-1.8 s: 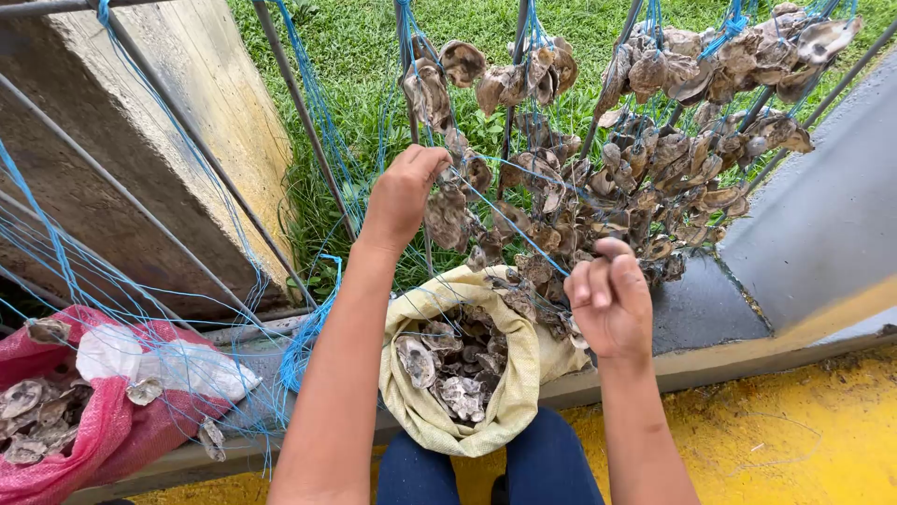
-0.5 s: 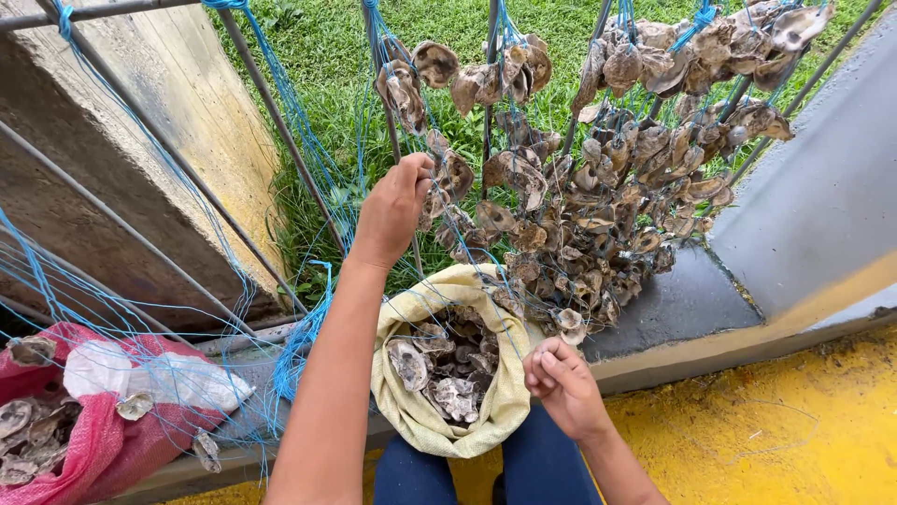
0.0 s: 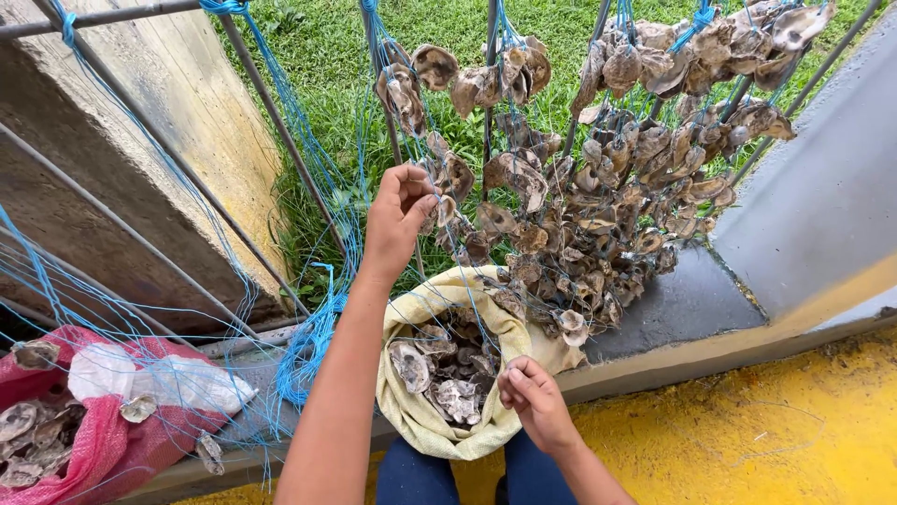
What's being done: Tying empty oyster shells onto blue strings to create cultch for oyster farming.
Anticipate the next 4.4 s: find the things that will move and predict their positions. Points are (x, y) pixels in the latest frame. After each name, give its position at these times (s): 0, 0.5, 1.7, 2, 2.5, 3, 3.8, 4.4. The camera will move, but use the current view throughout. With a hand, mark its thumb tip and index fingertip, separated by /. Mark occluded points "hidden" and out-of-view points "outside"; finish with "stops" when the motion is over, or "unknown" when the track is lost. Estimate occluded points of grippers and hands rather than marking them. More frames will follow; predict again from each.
blue string strand: (469, 292) (469, 295) (465, 306) (463, 305) (464, 307) (464, 317) (462, 326) (488, 323)
small pale oyster shell: (444, 210) (447, 212) (439, 225) (437, 226) (436, 226) (443, 235) stops
left hand: (433, 200)/(423, 177) (436, 211)/(438, 198) (430, 212)/(430, 211) (429, 214)/(429, 213) (427, 216)/(426, 213) (455, 367)/(470, 368) (459, 385)/(461, 381) (464, 358)/(474, 345)
right hand: (515, 372)/(511, 374) (508, 371)/(504, 375) (492, 380)/(487, 385) (491, 381)/(485, 385) (491, 380)/(486, 383) (483, 390)/(478, 391) (472, 396)/(471, 383) (510, 388)/(512, 384)

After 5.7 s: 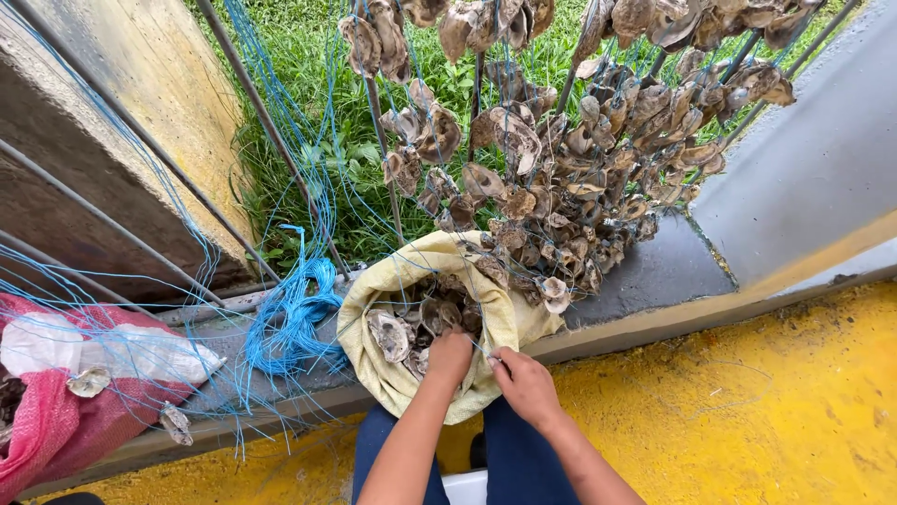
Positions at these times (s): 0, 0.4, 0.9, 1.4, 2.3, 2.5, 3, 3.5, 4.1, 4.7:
rough beige oyster shell: hidden hidden hidden hidden (427, 292) (436, 316) (426, 349) (424, 340) hidden hidden
left hand: (462, 347)/(465, 345) (428, 308)/(420, 291) (436, 294)/(431, 292) (440, 281)/(433, 272) (431, 293)/(420, 283) (424, 311)/(419, 306) (431, 356)/(425, 337) (432, 347)/(422, 335) (424, 323)/(413, 306) (468, 344)/(469, 336)

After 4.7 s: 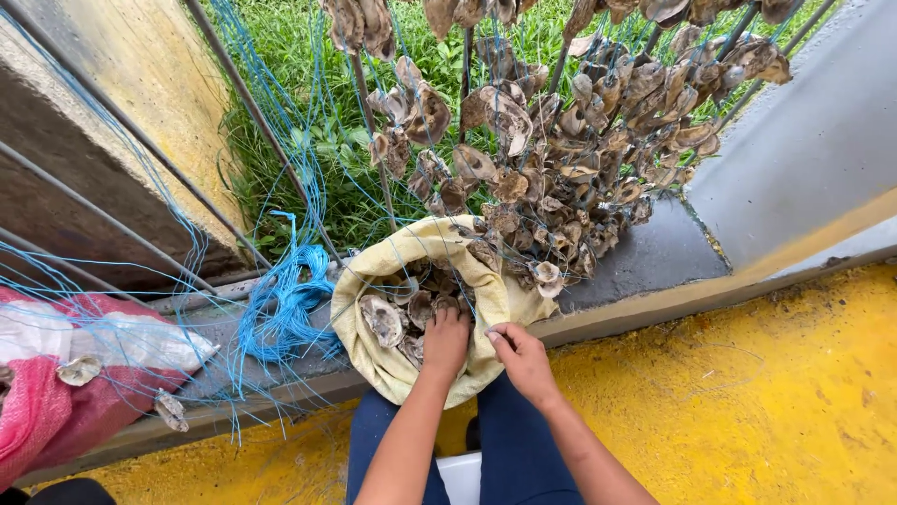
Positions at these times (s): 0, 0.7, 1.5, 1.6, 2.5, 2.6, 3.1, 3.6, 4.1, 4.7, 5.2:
blue string strand: (468, 274) (462, 273) (458, 270) (458, 270) (455, 268) (452, 267) (450, 269) (451, 269) (460, 266) (462, 282) (460, 283)
small white and brown oyster shell: hidden (440, 322) (443, 314) (445, 316) (462, 318) (463, 319) (462, 316) (467, 317) (481, 318) (475, 334) (474, 334)
left hand: (460, 332)/(462, 324) (449, 325)/(433, 315) (425, 313)/(444, 318) (427, 314)/(445, 320) (455, 328)/(456, 314) (460, 329)/(460, 315) (455, 320)/(452, 306) (440, 327)/(447, 322) (488, 364)/(495, 378) (482, 379)/(489, 388) (482, 379)/(490, 390)
right hand: (493, 336)/(488, 335) (481, 342)/(478, 333) (478, 332)/(479, 326) (477, 332)/(478, 326) (476, 322)/(474, 323) (477, 319)/(474, 321) (473, 319)/(472, 318) (478, 315)/(475, 311) (478, 320)/(478, 312) (471, 342)/(471, 324) (469, 346)/(469, 328)

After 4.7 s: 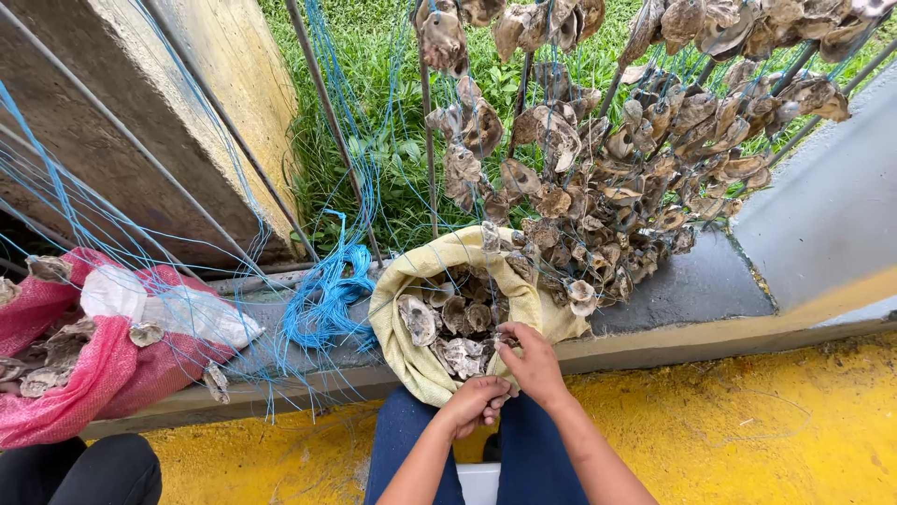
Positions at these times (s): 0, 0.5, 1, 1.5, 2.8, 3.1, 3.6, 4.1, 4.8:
blue string strand: (496, 288) (494, 288) (491, 292) (472, 291) (467, 271) (470, 312) (464, 266) (464, 245) (462, 236)
small white and brown oyster shell: (505, 338) (503, 338) (497, 348) (482, 343) (475, 304) (463, 257) (473, 258) (462, 262) (462, 268)
left hand: (507, 385)/(513, 395) (507, 385)/(514, 397) (516, 406)/(520, 419) (502, 403)/(508, 414) (514, 413)/(517, 426) (514, 415)/(517, 427) (457, 301)/(459, 286) (446, 266)/(456, 263) (447, 259)/(459, 260)
right hand: (500, 345)/(501, 328) (498, 349)/(499, 332) (493, 359)/(495, 342) (473, 347)/(476, 332) (474, 313)/(474, 294) (461, 266)/(458, 241) (471, 263)/(465, 250) (471, 259)/(466, 250) (477, 262)/(475, 253)

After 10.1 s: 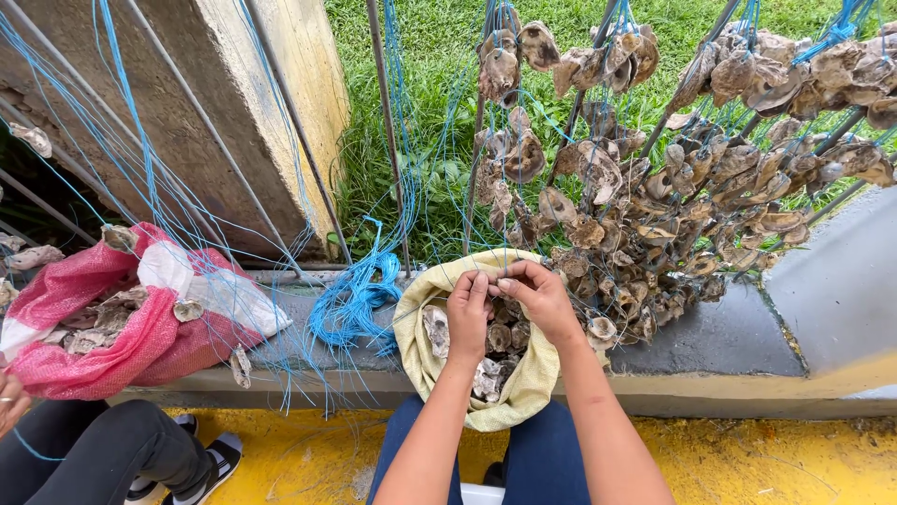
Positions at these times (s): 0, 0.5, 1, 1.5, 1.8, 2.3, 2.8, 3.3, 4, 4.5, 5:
blue string strand: (503, 252) (503, 254) (503, 254) (500, 253) (494, 250) (498, 251) (503, 253) (498, 250) (497, 246) (520, 225) (520, 225)
left hand: (480, 276)/(491, 280) (481, 276)/(490, 281) (481, 276)/(490, 281) (477, 276)/(487, 282) (473, 284)/(485, 287) (479, 288)/(490, 292) (480, 285)/(491, 289) (480, 291)/(492, 290) (475, 280)/(481, 271) (513, 237)/(509, 238) (520, 237)/(514, 236)
right hand: (504, 284)/(501, 275) (505, 284)/(501, 275) (504, 283)/(502, 275) (500, 284)/(496, 272) (496, 285)/(495, 267) (500, 279)/(496, 266) (501, 280)/(500, 271) (498, 280)/(495, 259) (496, 272)/(492, 257) (513, 249)/(520, 251) (527, 234)/(529, 228)

